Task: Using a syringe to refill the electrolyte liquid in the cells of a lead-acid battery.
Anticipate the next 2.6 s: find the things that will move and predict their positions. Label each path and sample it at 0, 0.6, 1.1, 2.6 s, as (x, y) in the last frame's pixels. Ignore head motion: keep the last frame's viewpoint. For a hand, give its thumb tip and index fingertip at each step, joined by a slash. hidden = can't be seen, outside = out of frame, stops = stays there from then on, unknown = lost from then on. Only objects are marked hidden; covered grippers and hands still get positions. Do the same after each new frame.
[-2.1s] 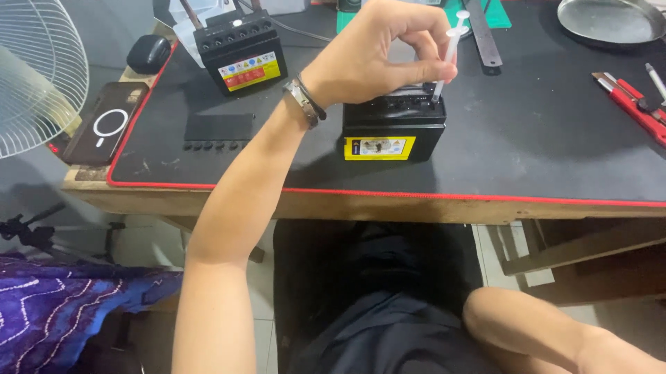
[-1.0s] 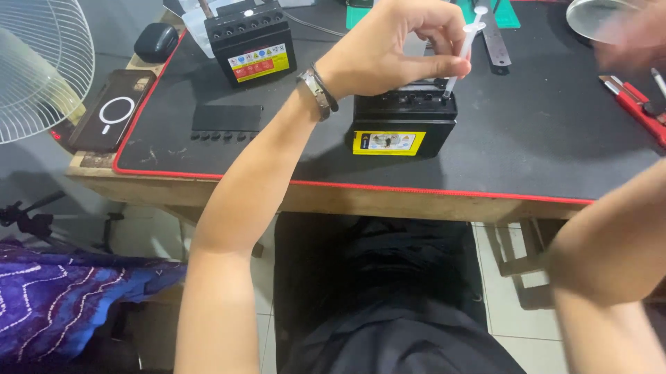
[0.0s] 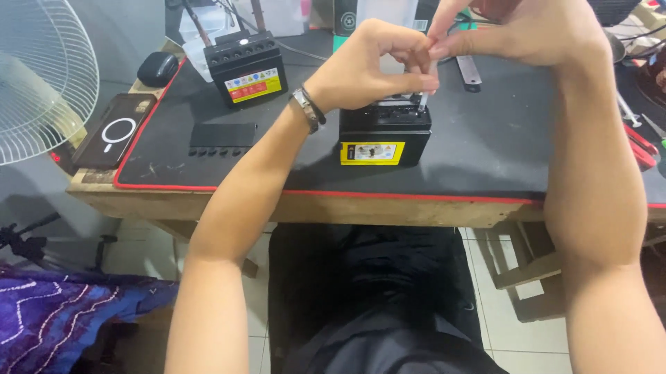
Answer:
right hand: (433, 46)/(438, 41) (436, 43)/(443, 41) (434, 43)/(443, 41) (436, 24)/(445, 24)

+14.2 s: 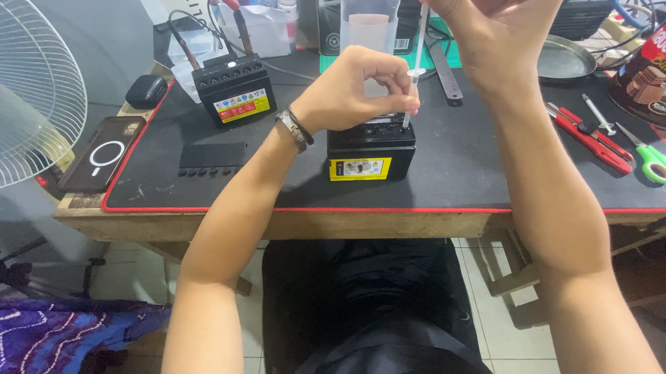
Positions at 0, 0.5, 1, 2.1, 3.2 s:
thin white plastic syringe: (414, 79) (414, 79) (414, 81) (417, 70) (419, 61)
left hand: (420, 107)/(406, 109) (421, 106)/(405, 109) (420, 106)/(406, 108) (421, 104)/(425, 23) (418, 94)/(422, 16)

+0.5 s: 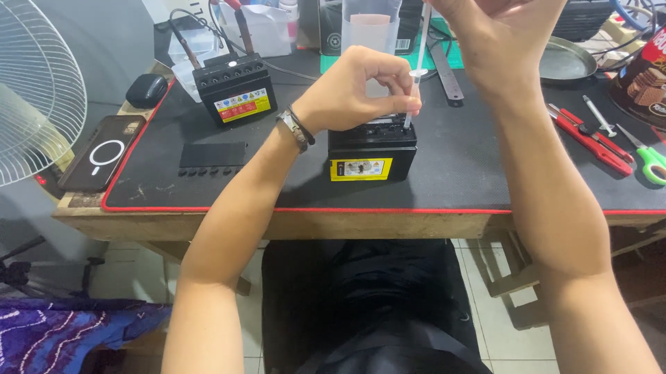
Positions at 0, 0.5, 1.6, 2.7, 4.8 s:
thin white plastic syringe: (416, 79) (416, 82) (419, 71) (421, 62) (379, 3)
left hand: (423, 106)/(407, 109) (421, 106)/(408, 109) (423, 105)/(427, 23) (419, 94)/(425, 16) (321, 15)/(317, 26)

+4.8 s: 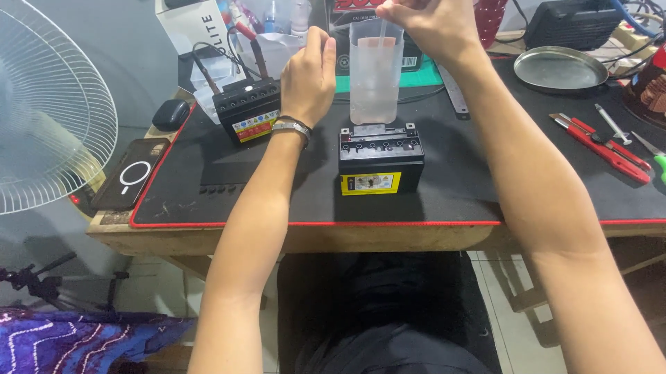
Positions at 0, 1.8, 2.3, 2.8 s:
thin white plastic syringe: (383, 28) hidden hidden (395, 10)
left hand: (329, 42)/(326, 51) (330, 42)/(325, 53) (330, 41)/(325, 52) (319, 33)/(321, 46)

